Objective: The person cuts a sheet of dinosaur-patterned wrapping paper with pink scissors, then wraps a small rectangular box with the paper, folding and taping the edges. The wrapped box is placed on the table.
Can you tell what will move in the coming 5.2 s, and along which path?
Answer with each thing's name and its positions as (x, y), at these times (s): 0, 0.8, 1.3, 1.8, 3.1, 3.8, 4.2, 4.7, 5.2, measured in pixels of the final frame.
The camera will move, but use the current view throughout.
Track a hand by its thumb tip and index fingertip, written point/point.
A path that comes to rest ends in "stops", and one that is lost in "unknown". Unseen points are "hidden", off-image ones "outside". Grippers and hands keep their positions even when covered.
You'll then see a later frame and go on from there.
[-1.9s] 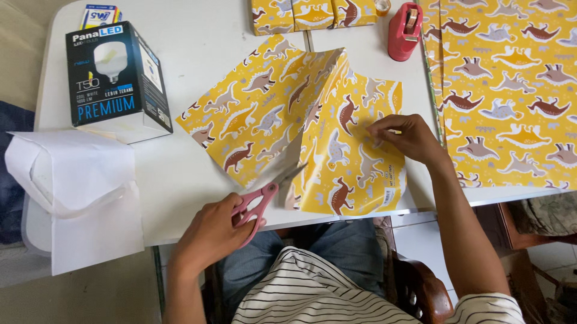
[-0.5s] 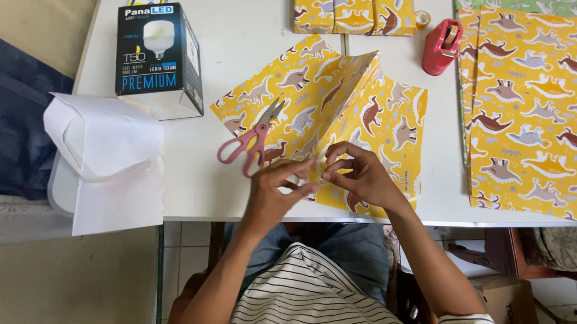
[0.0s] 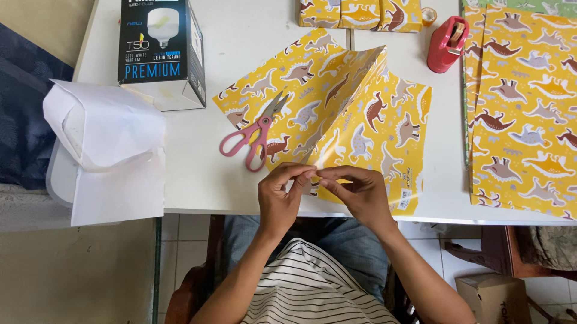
pink scissors: (262, 125) (262, 125) (262, 125) (262, 125) (254, 132) (255, 153) (269, 171) (307, 176) (303, 165)
yellow dinosaur wrapping paper with barcode: (335, 121) (333, 121) (336, 121) (339, 121) (339, 121) (340, 122) (346, 108) (360, 103) (375, 119)
left hand: (311, 172)/(312, 165) (287, 189)/(291, 181) (139, 193)/(137, 201) (78, 241)/(66, 218) (258, 159)/(250, 138) (251, 183)/(230, 174) (272, 222)/(271, 202) (302, 220)/(283, 185) (292, 201)/(270, 189)
right hand: (326, 181)/(322, 173) (314, 191)/(306, 185) (318, 197)/(308, 195) (355, 176)/(346, 166) (339, 188)/(344, 159) (359, 88)/(375, 57) (374, 71)/(373, 11) (399, 74)/(409, 53) (408, 86)/(413, 66)

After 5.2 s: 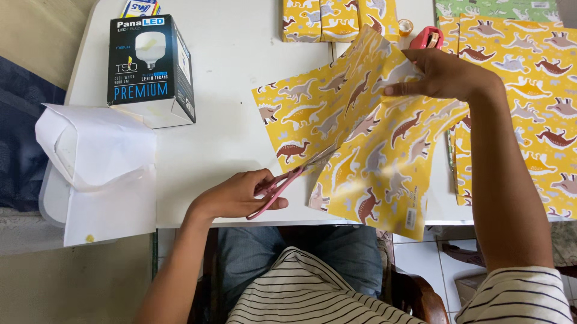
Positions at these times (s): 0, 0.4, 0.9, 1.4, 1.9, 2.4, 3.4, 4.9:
pink scissors: (296, 172) (308, 166) (312, 175) (320, 174) (321, 165) (329, 176) (323, 171) (322, 164)
yellow dinosaur wrapping paper with barcode: (362, 126) (362, 133) (359, 139) (358, 144) (359, 144) (362, 150) (356, 152) (357, 148)
left hand: (286, 208)/(265, 197) (302, 194)/(277, 191) (302, 194)/(294, 197) (307, 200)/(306, 195) (312, 189)/(300, 189) (318, 196)/(313, 198) (309, 189)/(296, 190) (299, 180)/(299, 181)
right hand: (390, 94)/(394, 76) (393, 99)/(396, 79) (401, 102)/(400, 68) (402, 106)/(400, 67) (396, 98)/(390, 70) (403, 126)/(397, 96) (391, 145)/(381, 101) (392, 141)/(399, 94)

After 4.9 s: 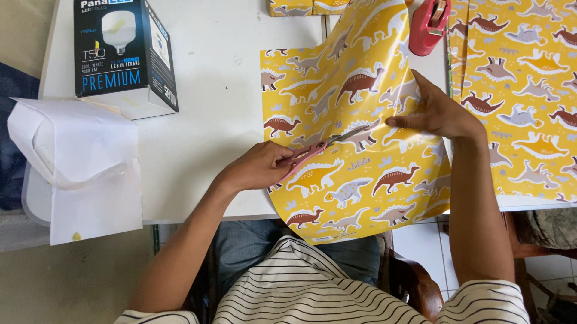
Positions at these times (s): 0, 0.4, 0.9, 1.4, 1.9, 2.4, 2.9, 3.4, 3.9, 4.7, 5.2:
pink scissors: (316, 148) (316, 148) (314, 142) (314, 140) (314, 138) (313, 136) stops
yellow dinosaur wrapping paper with barcode: (353, 131) (350, 130) (346, 131) (340, 131) (333, 134) (327, 135) (323, 136) (319, 136) (316, 136) stops
left hand: (291, 167)/(292, 167) (303, 179)/(279, 167) (296, 161)/(292, 158) (298, 166)/(293, 157) (299, 165)/(286, 154) (299, 161)/(289, 146) (296, 157)/(289, 144) (297, 155)/(293, 143) (294, 152)/(293, 146) (299, 162)/(290, 141) (287, 149)/(285, 134)
right hand: (390, 122)/(399, 68) (384, 126)/(392, 70) (378, 127)/(382, 75) (372, 129)/(380, 75) (366, 131)/(372, 92) (363, 132)/(369, 97) (357, 133)/(367, 95) (352, 134)/(364, 91) (346, 139)/(357, 101) (350, 140)/(356, 106) (372, 118)/(358, 124)

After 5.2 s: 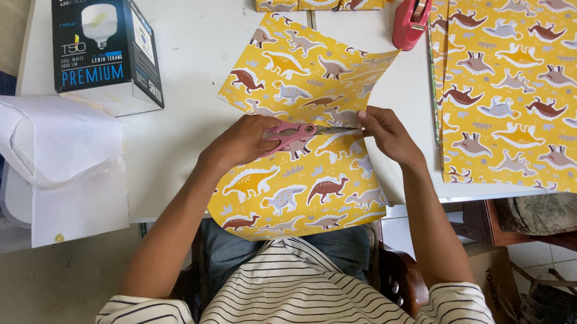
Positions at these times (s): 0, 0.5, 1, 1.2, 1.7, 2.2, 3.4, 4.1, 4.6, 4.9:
pink scissors: (307, 130) (309, 124) (310, 123) (310, 126) (312, 125) (315, 128) (323, 129) (322, 134) (323, 135) (322, 139)
yellow dinosaur wrapping paper with barcode: (302, 131) (302, 131) (304, 131) (302, 132) (302, 134) (303, 137) (303, 141) (303, 143) (303, 143) (303, 149)
left hand: (277, 145)/(275, 131) (284, 143)/(286, 124) (286, 142)/(284, 134) (287, 148)/(282, 134) (290, 144)/(292, 125) (286, 141)/(288, 128) (299, 144)/(300, 130) (300, 154)/(294, 134) (299, 151)/(289, 136) (302, 149)/(293, 135)
right hand: (361, 113)/(348, 119) (362, 99)/(348, 113) (348, 120)/(343, 113) (347, 124)/(343, 110) (348, 129)/(340, 125) (347, 132)/(339, 128) (339, 138)/(335, 137) (334, 142)/(333, 143) (335, 145)/(335, 145) (327, 149)/(344, 159)

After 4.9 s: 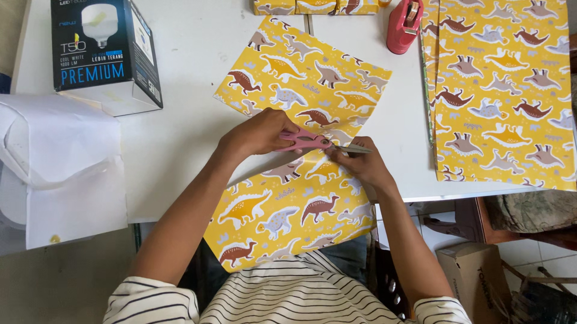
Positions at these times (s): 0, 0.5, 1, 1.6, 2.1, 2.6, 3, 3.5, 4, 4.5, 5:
pink scissors: (320, 142) (314, 137) (291, 135) (244, 141) (160, 136) (100, 151) (162, 155) (161, 145) (176, 141) stops
yellow dinosaur wrapping paper with barcode: (300, 153) (303, 148) (302, 140) (302, 140) (255, 180) (226, 178) (253, 131) (270, 122) stops
yellow dinosaur wrapping paper offcut: hidden hidden hidden hidden (292, 65) (331, 80) (370, 87) (359, 104) (344, 119) (412, 133) (492, 111)
left hand: (300, 153)/(291, 139) (288, 150)/(284, 131) (261, 162)/(260, 132) (230, 171)/(226, 164) (173, 172)/(171, 159) (141, 177)/(145, 166) (200, 169)/(197, 174) (168, 175)/(144, 175) (278, 154)/(285, 147) (412, 138)/(408, 93) (463, 136)/(462, 107)
right hand: (325, 152)/(341, 162) (349, 146)/(342, 143) (355, 123)/(347, 131) (356, 116)/(343, 121) (374, 69)/(343, 89) (383, 77)/(378, 69) (414, 109)/(418, 96) (405, 122)/(402, 120) (387, 146)/(380, 147) (512, 122)/(499, 111) (552, 122)/outside

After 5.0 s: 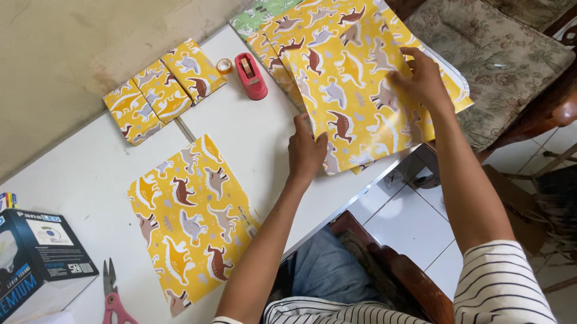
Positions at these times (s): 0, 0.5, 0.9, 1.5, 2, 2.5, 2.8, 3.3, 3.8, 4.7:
yellow dinosaur wrapping paper with barcode: (191, 221) (191, 221) (213, 200) (177, 139) (215, 185) (237, 184) stops
black PanaLED bulb box: (36, 261) (36, 261) (36, 261) (36, 261) (36, 261) (36, 261) (36, 261) (15, 259) (126, 210) (138, 189)
left hand: (327, 136)/(309, 115) (268, 183)/(244, 165) (238, 209)/(215, 202) (174, 233)/(170, 223) (153, 263)/(124, 254) (134, 254)/(101, 244) (23, 283)/(4, 279) outside (74, 245)/(89, 222) (96, 212)/(108, 200)
right hand: (391, 74)/(403, 50) (377, 77)/(379, 56) (247, 184)/(243, 166) (190, 181)/(183, 162) (203, 191)/(207, 164) (182, 208)/(166, 190) (97, 239)/(90, 230) (10, 281)/(38, 242) (117, 322)/(128, 248) (150, 282)/(139, 223)

